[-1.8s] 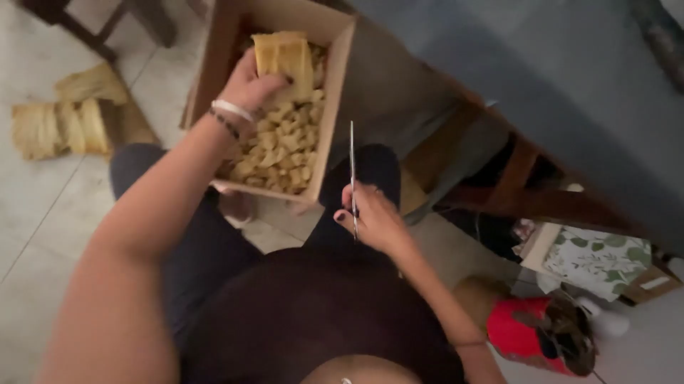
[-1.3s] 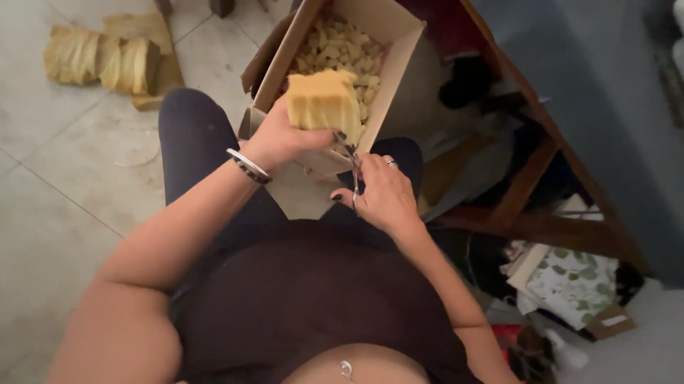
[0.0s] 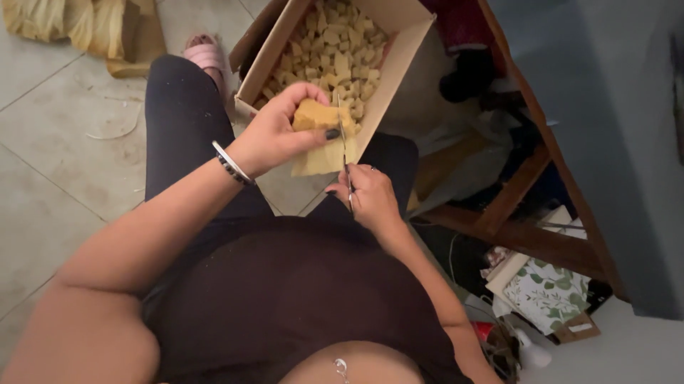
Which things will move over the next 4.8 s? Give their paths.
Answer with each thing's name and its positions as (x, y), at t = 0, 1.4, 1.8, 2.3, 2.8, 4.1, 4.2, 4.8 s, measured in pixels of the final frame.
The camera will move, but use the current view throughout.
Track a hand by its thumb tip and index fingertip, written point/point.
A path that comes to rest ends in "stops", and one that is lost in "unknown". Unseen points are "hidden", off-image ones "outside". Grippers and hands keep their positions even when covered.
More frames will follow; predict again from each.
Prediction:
metal scissors: (345, 158) (410, 153) (411, 178) (389, 188) (354, 165) (343, 156) stops
yellow foam block: (321, 137) hidden (317, 64) stops
yellow foam strip: hidden (333, 142) (339, 151) (354, 135) (342, 138) (335, 125) (332, 122) (332, 128)
left hand: (333, 139)/(328, 107) (342, 64)/(354, 31) (334, 149)/(329, 146) (344, 132)/(350, 123) (332, 149)/(337, 127) (326, 133)/(326, 119) (327, 130)/(321, 117) (327, 128)/(321, 119)
right hand: (325, 188)/(344, 187) (422, 169)/(389, 187) (406, 187)/(384, 201) (368, 207)/(369, 210) (340, 181)/(348, 203) (335, 181)/(341, 198) stops

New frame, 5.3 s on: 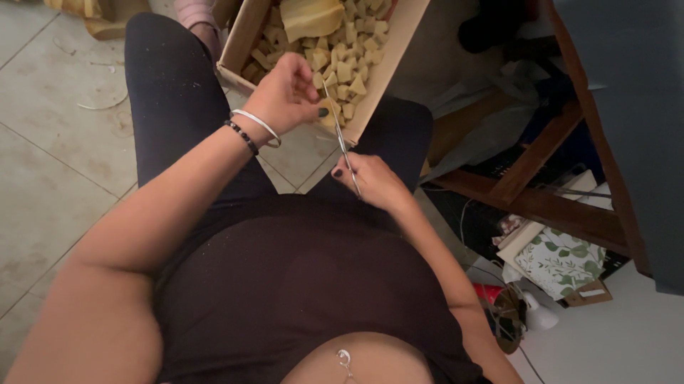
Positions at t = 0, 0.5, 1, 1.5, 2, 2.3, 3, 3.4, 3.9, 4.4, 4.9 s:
metal scissors: (341, 141) (343, 139) (346, 131) (427, 142) (383, 149) (368, 147) (354, 139) (353, 136) (349, 132) (349, 135) (339, 124)
yellow foam block: (311, 18) (311, 18) (311, 18) (326, 14) (365, 79) (333, 78) (326, 82) (327, 102) (325, 113) (319, 122) (310, 105)
yellow foam strip: (327, 111) (333, 99) (331, 90) hidden hidden hidden hidden hidden hidden hidden hidden
left hand: (318, 112)/(310, 84) (331, 97)/(321, 85) (328, 89)/(316, 83) (306, 39)/outside (357, 87)/(366, 56) (347, 116)/(346, 77) (347, 117)/(338, 88) (338, 93)/(331, 58) (340, 98)/(332, 74) (340, 104)/(336, 91) (325, 85)/(321, 77)
right hand: (334, 170)/(341, 178) (333, 169)/(333, 171) (348, 150)/(342, 175) (432, 164)/(393, 174) (367, 174)/(376, 167) (345, 181)/(361, 165) (332, 168)/(351, 168) (334, 175)/(353, 172) (331, 169)/(350, 163) (333, 174)/(346, 171) (334, 148)/(346, 178)

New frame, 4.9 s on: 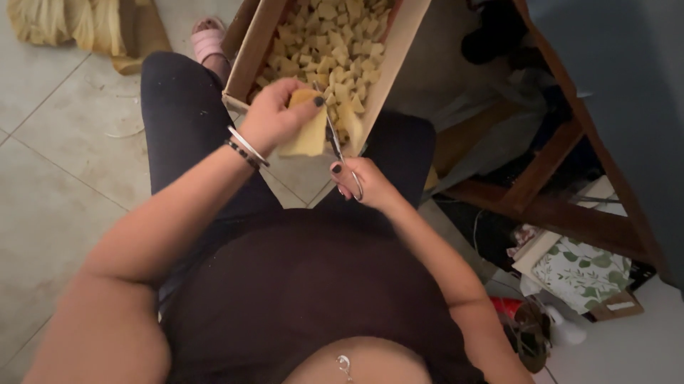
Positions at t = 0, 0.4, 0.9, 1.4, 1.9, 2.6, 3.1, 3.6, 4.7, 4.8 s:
metal scissors: (335, 141) (374, 141) (433, 169) (361, 169) (352, 156) (338, 156) (342, 157) (339, 151) (386, 155) (391, 152)
yellow foam block: (306, 124) (309, 84) (312, 40) (312, 40) (312, 40) (312, 40) (312, 40) (312, 40) (319, 36) (324, 33)
yellow foam strip: (351, 126) (351, 126) (355, 137) (348, 117) (317, 124) (313, 124) (316, 119) (324, 119) hidden hidden
left hand: (318, 105)/(315, 98) (319, 35)/(325, 1) (337, 126)/(360, 130) (337, 125)/(337, 126) (309, 120)/(311, 114) (311, 113)/(311, 116) (313, 118)/(309, 101) (321, 119)/(318, 103) (318, 72)/(321, 49) (310, 67)/(318, 26)
right hand: (331, 163)/(344, 192) (398, 157)/(374, 183) (436, 184)/(404, 197) (345, 189)/(349, 190) (337, 184)/(344, 187) (336, 182)/(340, 189) (336, 188)/(338, 185) (333, 182)/(336, 184) (396, 168)/(367, 188) (399, 173)/(368, 188)

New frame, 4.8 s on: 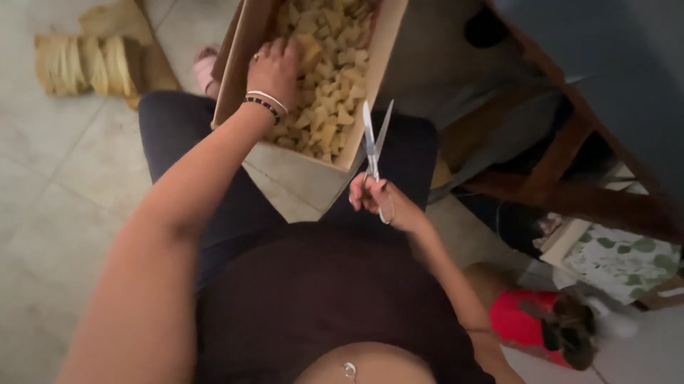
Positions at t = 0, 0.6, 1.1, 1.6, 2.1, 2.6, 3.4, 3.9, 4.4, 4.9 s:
metal scissors: (373, 162) (349, 166) (336, 171) (339, 164) (335, 160) (329, 161) (364, 153) (411, 176) (340, 164) (338, 165)
yellow foam block: (301, 50) (298, 60) (308, 113) (304, 128) (309, 148) (299, 146) (287, 97) (281, 74) stops
yellow foam strip: hidden hidden hidden hidden hidden hidden (323, 135) (329, 148) (316, 145) (303, 135)
left hand: (292, 85)/(294, 45) (301, 86)/(301, 66) (321, 149)/(310, 123) (308, 148)/(291, 102) (313, 145)/(304, 117) (303, 137)/(299, 117) (288, 70)/(288, 40) (315, 130)/(318, 133) (307, 148)/(304, 144) (300, 125)/(299, 119)
right hand: (380, 184)/(357, 199) (335, 190)/(345, 189) (307, 200)/(338, 178) (319, 191)/(340, 192) (318, 196)/(340, 186) (315, 190)/(329, 201) (388, 163)/(364, 191) (394, 191)/(386, 202) (327, 191)/(334, 191) (330, 188)/(341, 192)

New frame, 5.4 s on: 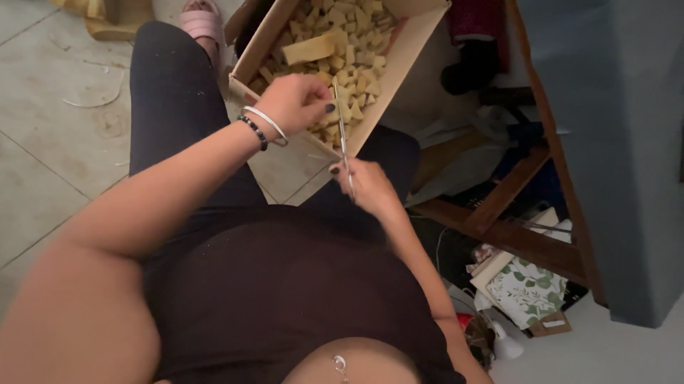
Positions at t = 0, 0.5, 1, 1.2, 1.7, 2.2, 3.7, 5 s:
metal scissors: (343, 139) (342, 147) (342, 144) (346, 152) (340, 147) (343, 142) (405, 173) (353, 160)
yellow foam block: (310, 49) (310, 49) (310, 49) (310, 49) (310, 49) (310, 49) (353, 35) (353, 105)
left hand: (324, 100)/(324, 104) (336, 104)/(333, 109) (309, 111)/(316, 94) (311, 103)/(319, 89) (312, 103)/(316, 93) (326, 108)/(321, 95) (337, 57)/(346, 36) (355, 127)/(352, 83)
right hand: (337, 170)/(338, 181) (331, 172)/(335, 181) (333, 165)/(342, 193) (338, 177)/(339, 189) (331, 172)/(344, 195) (331, 162)/(338, 189) (392, 195)/(382, 205) (330, 180)/(342, 188)

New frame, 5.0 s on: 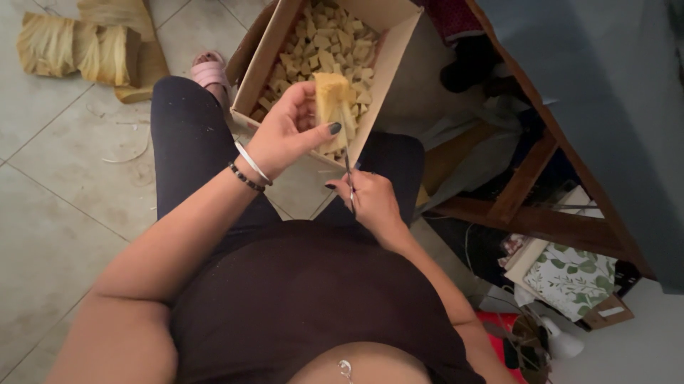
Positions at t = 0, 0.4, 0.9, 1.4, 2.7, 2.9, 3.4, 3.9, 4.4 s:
metal scissors: (347, 162) (344, 166) (347, 159) (344, 158) (393, 154) (415, 174) (393, 168) (355, 165) (352, 162)
yellow foam block: (333, 110) (334, 128) (334, 129) (325, 136) hidden hidden (295, 80) stops
yellow foam strip: hidden hidden hidden hidden (324, 139) (324, 139) (323, 144) (335, 133) (308, 124)
left hand: (338, 128)/(329, 90) (335, 126)/(322, 94) (338, 123)/(324, 94) (335, 130)/(330, 104) (306, 75)/(322, 57) (313, 83)/(318, 80) (312, 148)/(308, 141) (322, 132)/(330, 126) (293, 126)/(297, 115)
right hand: (328, 184)/(342, 191) (327, 192)/(340, 190) (329, 181)/(341, 184) (330, 182)/(337, 189) (405, 168)/(380, 191) (401, 186)/(396, 203) (379, 186)/(378, 190) (342, 187)/(348, 188) (343, 184)/(344, 191)

